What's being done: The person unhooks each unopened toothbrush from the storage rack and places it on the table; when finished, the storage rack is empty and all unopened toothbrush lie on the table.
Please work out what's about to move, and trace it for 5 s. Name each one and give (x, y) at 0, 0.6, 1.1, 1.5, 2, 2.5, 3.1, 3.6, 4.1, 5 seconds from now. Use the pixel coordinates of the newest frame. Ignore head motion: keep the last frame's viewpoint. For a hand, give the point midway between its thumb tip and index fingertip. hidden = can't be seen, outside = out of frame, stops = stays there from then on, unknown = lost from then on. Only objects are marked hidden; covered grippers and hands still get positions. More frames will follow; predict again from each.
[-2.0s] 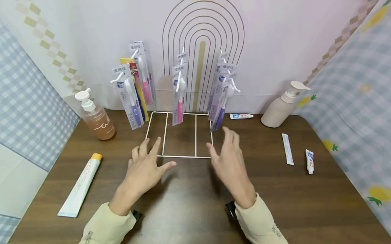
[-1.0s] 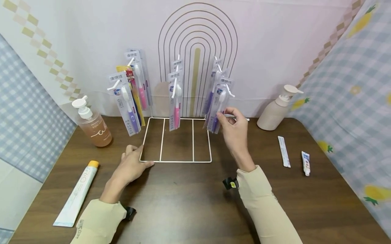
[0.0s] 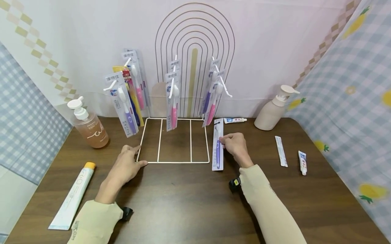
packaged pink toothbrush: (213, 100) (213, 100) (213, 100) (213, 100) (211, 101) (215, 100) (226, 135) (225, 149) stops
right hand: (222, 140) (220, 143) (221, 143) (220, 117) (215, 102) (219, 101) (228, 128) (227, 143) (229, 145) (229, 146)

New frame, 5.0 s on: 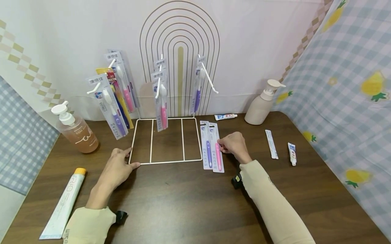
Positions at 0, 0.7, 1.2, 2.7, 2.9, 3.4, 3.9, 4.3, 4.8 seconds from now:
packaged purple toothbrush: (199, 86) (199, 86) (199, 86) (209, 90) (213, 94) (225, 123) (226, 146) stops
right hand: (220, 143) (220, 138) (205, 95) (211, 91) (217, 95) (228, 117) (227, 137) (227, 140) (227, 141)

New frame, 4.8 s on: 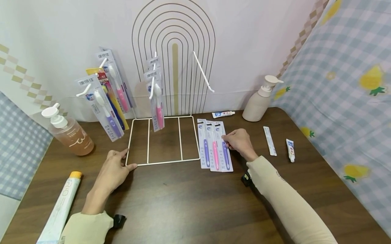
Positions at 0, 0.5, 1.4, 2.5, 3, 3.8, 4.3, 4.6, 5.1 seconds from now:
packaged pink toothbrush: (156, 101) (156, 101) (156, 101) (163, 99) (168, 101) (205, 130) (230, 140) (232, 144) (233, 146)
right hand: (225, 139) (225, 137) (169, 108) (166, 105) (171, 107) (208, 125) (232, 133) (234, 137) (234, 140)

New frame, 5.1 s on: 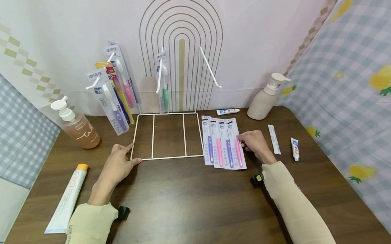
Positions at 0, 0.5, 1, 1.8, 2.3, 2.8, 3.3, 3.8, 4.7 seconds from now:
packaged pink toothbrush: (237, 144) (237, 145) (237, 145) (223, 147) stops
packaged green toothbrush: (163, 83) (163, 83) (163, 83) (163, 83) (163, 83) (163, 83) (163, 87) (173, 85) (232, 132)
right hand: (238, 138) (239, 140) (239, 141) (239, 135) (186, 107) (169, 83) (167, 87) (178, 83) (232, 120)

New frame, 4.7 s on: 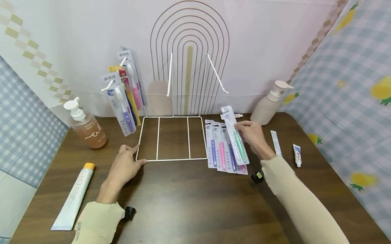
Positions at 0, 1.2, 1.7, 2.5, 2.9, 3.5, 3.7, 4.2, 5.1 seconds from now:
packaged green toothbrush: (236, 136) (248, 148) stops
packaged purple toothbrush: (122, 105) (122, 105) (122, 105) (122, 105) (122, 105) (122, 105) (122, 105) (121, 104) (145, 129)
left hand: (144, 152) (143, 151) (144, 151) (144, 151) (144, 151) (141, 150) (126, 139) (118, 108) (143, 127)
right hand: (236, 125) (249, 138) (249, 140) (250, 141) (221, 139) (204, 154) (202, 153) stops

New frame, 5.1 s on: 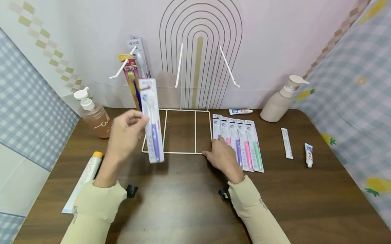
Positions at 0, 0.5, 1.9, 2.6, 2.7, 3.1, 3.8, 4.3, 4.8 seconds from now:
packaged purple toothbrush: (152, 122) (149, 153) (145, 155) stops
blue toothbrush in yellow pack: (134, 86) (134, 86) (134, 86) (136, 89) (136, 88) (145, 94) (133, 147) (138, 157) (138, 157)
left hand: (150, 120) (148, 147) (134, 101) (136, 93) (138, 92) (146, 99) (131, 135) (134, 149) (136, 153)

